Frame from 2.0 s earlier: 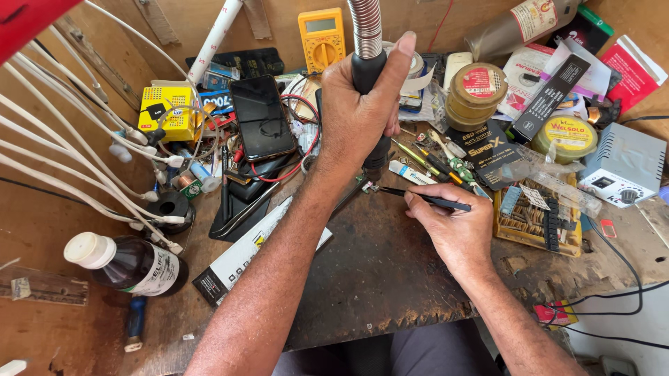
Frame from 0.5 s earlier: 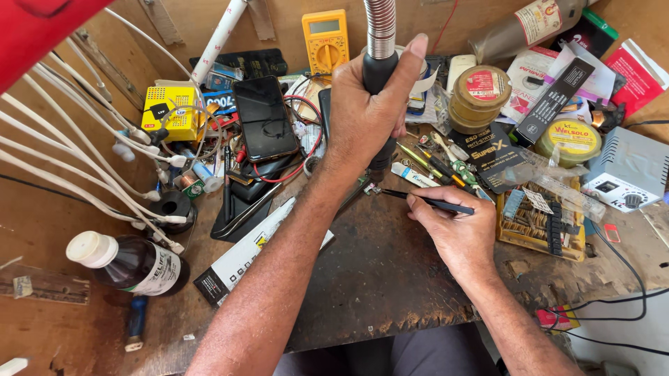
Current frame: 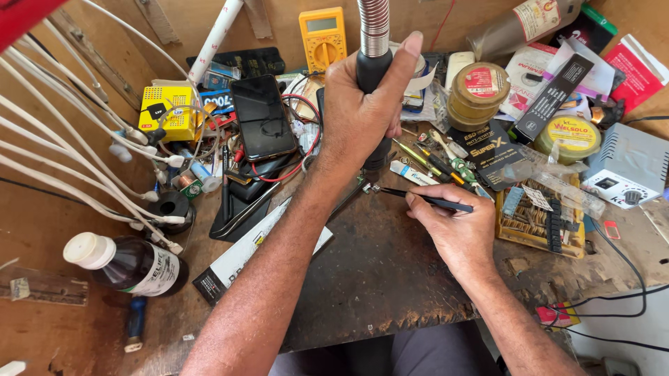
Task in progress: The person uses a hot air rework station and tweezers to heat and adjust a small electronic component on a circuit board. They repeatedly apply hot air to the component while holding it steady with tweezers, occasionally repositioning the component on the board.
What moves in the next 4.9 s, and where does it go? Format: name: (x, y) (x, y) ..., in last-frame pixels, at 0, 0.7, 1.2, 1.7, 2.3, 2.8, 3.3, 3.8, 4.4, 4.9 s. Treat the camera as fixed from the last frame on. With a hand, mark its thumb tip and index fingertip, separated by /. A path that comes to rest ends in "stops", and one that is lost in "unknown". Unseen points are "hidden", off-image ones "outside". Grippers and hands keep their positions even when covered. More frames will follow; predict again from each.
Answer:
left hand: (416, 50)/(411, 84) (420, 50)/(412, 86) (417, 47)/(411, 85) (411, 47)/(402, 93) (411, 48)/(398, 100) (417, 51)/(412, 91) (415, 43)/(412, 82) (411, 43)/(405, 86) (423, 47)/(415, 85) (417, 51)/(415, 85)

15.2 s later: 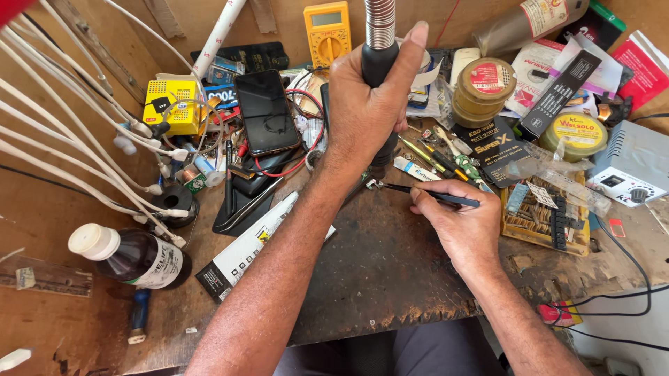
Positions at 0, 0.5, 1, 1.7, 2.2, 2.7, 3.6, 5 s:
left hand: (420, 40)/(422, 72) (422, 41)/(416, 79) (421, 39)/(417, 77) (422, 39)/(419, 72) (418, 39)/(414, 79) (419, 38)/(417, 75) (418, 44)/(414, 83) (425, 44)/(415, 87)

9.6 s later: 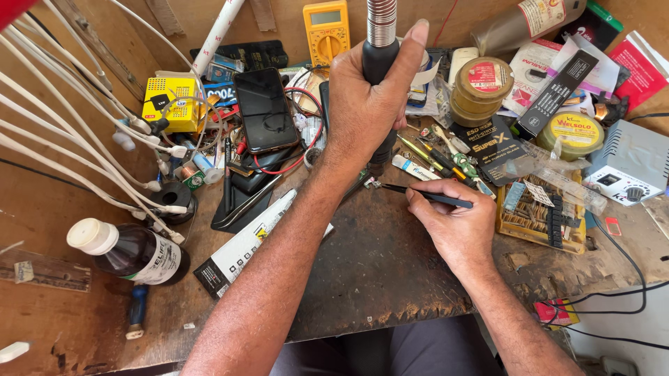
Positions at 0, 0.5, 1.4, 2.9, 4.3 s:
hot air gun with black handle: (378, 62) (378, 64) (372, 62) (373, 61) (223, 131)
left hand: (422, 37)/(412, 82) (419, 41)/(415, 81) (417, 33)/(412, 76) (415, 36)/(404, 86) (265, 75)/(274, 137)
right hand: (412, 194)/(413, 188) (412, 194)/(412, 188) (412, 192)/(413, 187) (413, 193)/(414, 187) (424, 186)/(425, 179)

